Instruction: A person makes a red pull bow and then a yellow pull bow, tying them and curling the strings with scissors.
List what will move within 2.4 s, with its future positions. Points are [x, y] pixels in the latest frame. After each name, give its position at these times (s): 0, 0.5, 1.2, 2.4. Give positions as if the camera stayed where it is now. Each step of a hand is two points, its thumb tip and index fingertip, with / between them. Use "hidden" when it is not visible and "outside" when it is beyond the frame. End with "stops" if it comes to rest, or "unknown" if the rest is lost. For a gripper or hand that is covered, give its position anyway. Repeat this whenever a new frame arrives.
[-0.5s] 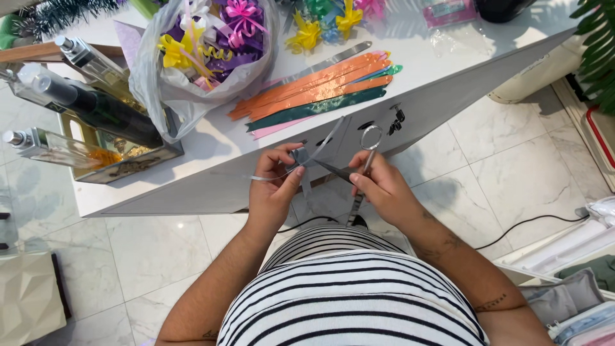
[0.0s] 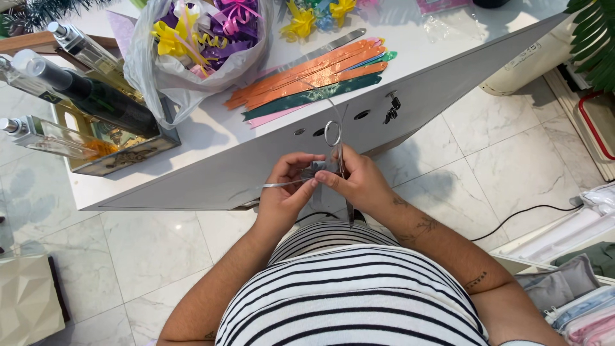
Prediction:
silver ribbon pull bow: [317, 171] [316, 172] [317, 173] [310, 143]
metal scissors: [340, 165] [340, 174] [342, 174] [356, 176]
left hand: [318, 179]/[310, 155] [322, 182]/[318, 172] [322, 180]/[320, 168] [306, 143]/[299, 144]
right hand: [319, 174]/[332, 167] [321, 174]/[330, 172] [328, 173]/[337, 176] [345, 191]/[348, 179]

